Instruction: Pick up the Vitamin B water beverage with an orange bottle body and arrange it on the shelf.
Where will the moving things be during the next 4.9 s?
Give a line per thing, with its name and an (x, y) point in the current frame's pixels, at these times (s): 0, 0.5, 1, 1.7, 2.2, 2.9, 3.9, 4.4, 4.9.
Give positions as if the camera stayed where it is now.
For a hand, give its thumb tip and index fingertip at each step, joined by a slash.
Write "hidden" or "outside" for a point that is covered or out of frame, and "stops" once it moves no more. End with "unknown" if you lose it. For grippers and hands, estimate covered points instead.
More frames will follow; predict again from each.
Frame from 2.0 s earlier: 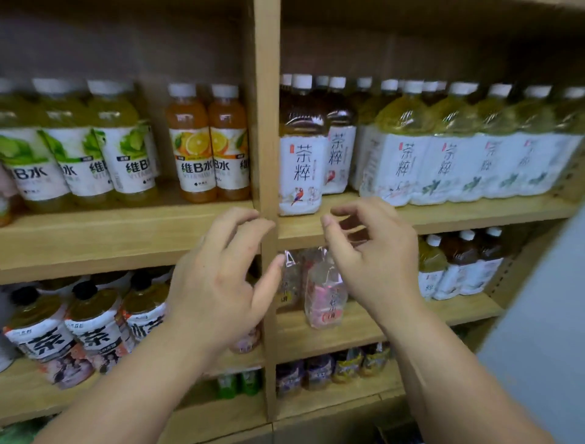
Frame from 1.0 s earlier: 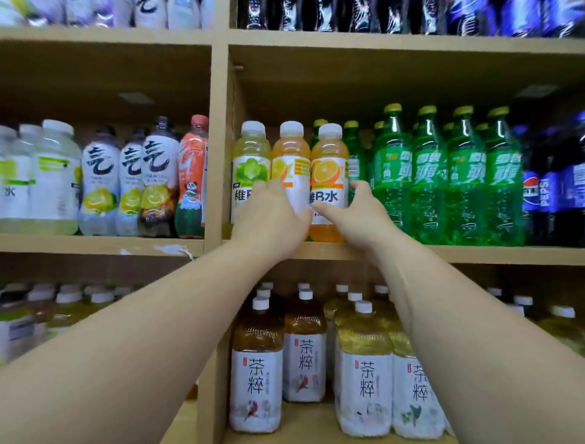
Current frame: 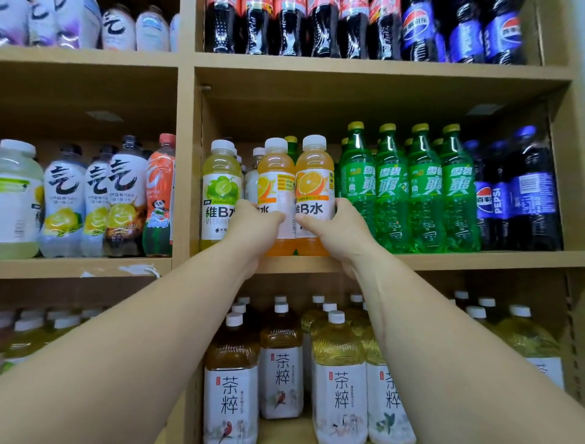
orange Vitamin B water bottle: (276, 197) (267, 190) (48, 293) (78, 397) (86, 395) (117, 388) (128, 386) stops
orange Vitamin B water bottle: (314, 195) (314, 195) (274, 194) (99, 423) (149, 398) (146, 390) (165, 389) stops
left hand: (282, 213)/(263, 209) (289, 209)/(264, 197) (88, 329)/(77, 305) (94, 427)/(80, 393) (93, 437)/(86, 394) (117, 428)/(104, 403) (97, 358)/(88, 327) (198, 233)/(192, 200) (203, 241)/(197, 208)
right hand: (296, 215)/(316, 208) (297, 214)/(315, 208) (251, 223)/(275, 210) outside/(115, 418) (127, 440)/(159, 399) outside/(136, 398) (132, 362)/(138, 346) (214, 214)/(241, 196) (200, 227)/(220, 224)

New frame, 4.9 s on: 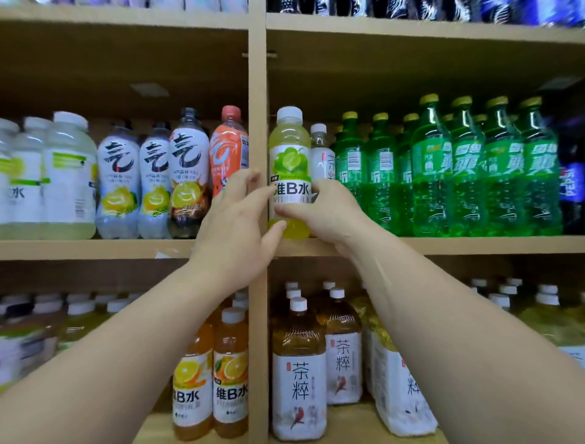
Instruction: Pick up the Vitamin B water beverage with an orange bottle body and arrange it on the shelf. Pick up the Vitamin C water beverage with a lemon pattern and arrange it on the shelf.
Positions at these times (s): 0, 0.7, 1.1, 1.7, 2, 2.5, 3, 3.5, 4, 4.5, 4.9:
lime Vitamin B water bottle: (290, 172) (201, 229) (82, 361) (42, 396) (59, 379) (68, 370) (44, 380) stops
lemon Vitamin C water bottle: (69, 177) (69, 177) (69, 177) (69, 177) (69, 177) (69, 177) (69, 177) (69, 177) (47, 170) outside outside
left hand: (284, 221)/(272, 186) (204, 235)/(199, 207) (67, 378)/(75, 334) (18, 423)/(33, 373) (32, 418)/(40, 379) (35, 408)/(39, 386) outside (30, 191)/(45, 178) (12, 188)/(36, 176) outside outside
right hand: (273, 207)/(290, 204) (182, 306)/(205, 263) outside/(89, 375) outside/(48, 400) (25, 432)/(62, 394) (36, 426)/(64, 400) outside (27, 182)/(90, 171) (12, 191)/(69, 183) outside outside

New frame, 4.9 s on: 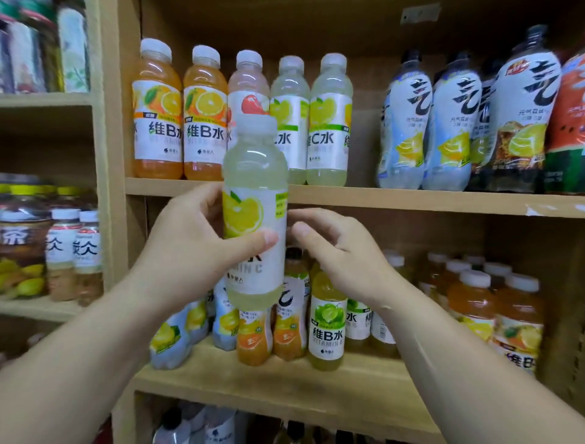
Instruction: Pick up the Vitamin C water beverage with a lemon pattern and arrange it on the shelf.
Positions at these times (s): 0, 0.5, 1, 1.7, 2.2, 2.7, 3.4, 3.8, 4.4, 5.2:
lemon Vitamin C water bottle: (255, 212) (199, 283) (214, 286) (280, 214) (300, 219) (323, 204) (365, 319) (378, 336) (379, 320) (379, 320)
orange Genki Forest bottle: (291, 309) (288, 306) (287, 290) (396, 112) (386, 105) (383, 112) (388, 119) stops
orange Genki Forest bottle: (254, 330) (254, 330) (254, 330) (254, 330) (254, 330) (254, 330) (254, 330) (254, 330) (254, 330) (257, 281)
left hand: (272, 239)/(262, 201) (216, 297)/(201, 270) (232, 299)/(216, 271) (300, 229)/(288, 197) (322, 226)/(307, 202) (345, 208)/(331, 189) (382, 336)/(366, 300) (395, 354)/(376, 316) (274, 314)/(260, 294) (251, 309)/(229, 263)
right hand: (292, 226)/(286, 216) (278, 262)/(288, 249) (287, 228)/(291, 216) outside (407, 2)/outside (373, 108)/(394, 36) (419, 248)/(417, 243) (392, 341)/(391, 309) (352, 317)/(351, 297) (252, 282)/(270, 235)

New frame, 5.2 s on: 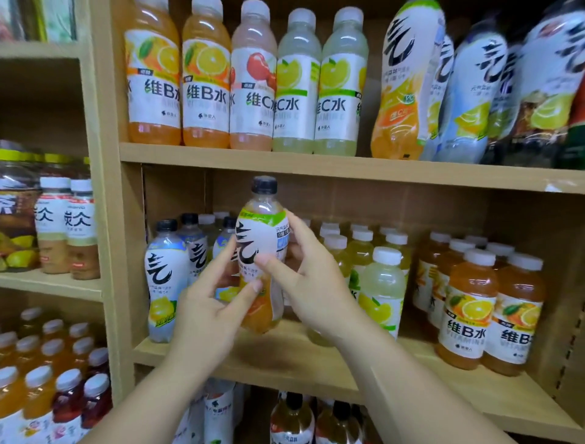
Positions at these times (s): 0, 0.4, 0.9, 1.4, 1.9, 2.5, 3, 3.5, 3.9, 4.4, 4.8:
orange Genki Forest bottle: (262, 255) (432, 132) (524, 43) (480, 77) (449, 87) stops
lemon Vitamin C water bottle: (297, 82) (297, 82) (297, 82) (297, 82) (297, 82) (298, 100) (299, 84) (294, 70) (228, 54) (239, 272) (256, 297)
lemon Vitamin C water bottle: (341, 83) (341, 83) (341, 83) (341, 83) (341, 83) (340, 95) (345, 81) (348, 66) (346, 39) (292, 262) (300, 301)
left hand: (257, 282)/(234, 234) (422, 178)/(394, 91) (427, 130)/(404, 65) (428, 134)/(409, 65) (338, 106)/(320, 51) (304, 24)/(289, 23) outside outside outside (256, 213)/(260, 200) (275, 245)/(272, 235)
right hand: (258, 255)/(276, 207) (396, 141)/(452, 67) (520, 12)/outside (463, 87)/(509, 26) (398, 51)/(405, 19) (329, 18)/(341, 22) outside outside outside (278, 203)/(288, 190) (291, 243)/(300, 229)

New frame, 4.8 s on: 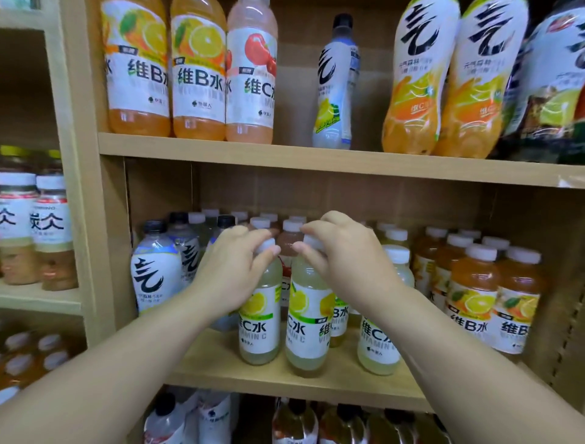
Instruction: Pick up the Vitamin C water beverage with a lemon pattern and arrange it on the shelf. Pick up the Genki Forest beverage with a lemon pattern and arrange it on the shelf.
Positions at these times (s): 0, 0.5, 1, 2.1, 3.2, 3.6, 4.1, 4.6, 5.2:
lemon Vitamin C water bottle: (261, 304) (270, 302) (270, 286) stops
lemon Vitamin C water bottle: (310, 307) (317, 308) (320, 289) stops
lemon Genki Forest bottle: (156, 279) (156, 279) (155, 289) (135, 200) (284, 64) (283, 83) (283, 88) (282, 95) (348, 42)
lemon Genki Forest bottle: (222, 247) (222, 247) (222, 247) (261, 217) (354, 58) (357, 55) (356, 58) (344, 65) hidden
left hand: (279, 246)/(272, 235) (287, 242)/(280, 230) (166, 235)/(156, 200) (134, 48)/(137, 30) outside outside outside outside outside
right hand: (297, 244)/(304, 229) (308, 250)/(320, 245) (224, 225)/(226, 206) (268, 93)/(254, 76) (334, 59)/outside (339, 111)/(341, 15) (335, 112)/(331, 47) (334, 120)/(317, 71) (352, 96)/outside

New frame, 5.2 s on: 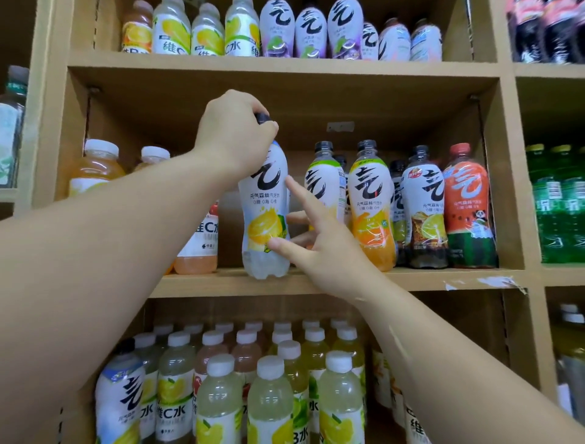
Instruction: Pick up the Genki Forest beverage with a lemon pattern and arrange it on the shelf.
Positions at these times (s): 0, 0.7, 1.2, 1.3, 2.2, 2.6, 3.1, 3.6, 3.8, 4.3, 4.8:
orange Vitamin B water bottle: (96, 174) (96, 174) (96, 174) (96, 174) (96, 174) (70, 202) (27, 195) (153, 302) (308, 355) (449, 433) (448, 437)
orange Vitamin B water bottle: (154, 163) (154, 163) (154, 163) (154, 163) (154, 163) (113, 204) (85, 193) (304, 289) (423, 333) (522, 423) (512, 437)
left hand: (271, 114)/(267, 119) (267, 228)/(258, 168) (268, 232)/(255, 178) (268, 233)/(257, 180) (118, 164)/(115, 149) (101, 165)/(100, 115) (64, 167)/(35, 90) (192, 257)/(172, 168) (329, 319)/(320, 243) (457, 393)/(442, 339) (462, 426)/(416, 353)
right hand: (269, 239)/(287, 172) (274, 240)/(278, 190) (277, 245)/(275, 203) (276, 247)/(277, 204) (136, 175)/(159, 138) (121, 181)/(148, 131) (114, 181)/(148, 105) (306, 270)/(319, 180) (420, 319)/(416, 231) (489, 408)/(481, 334) (481, 418)/(476, 345)

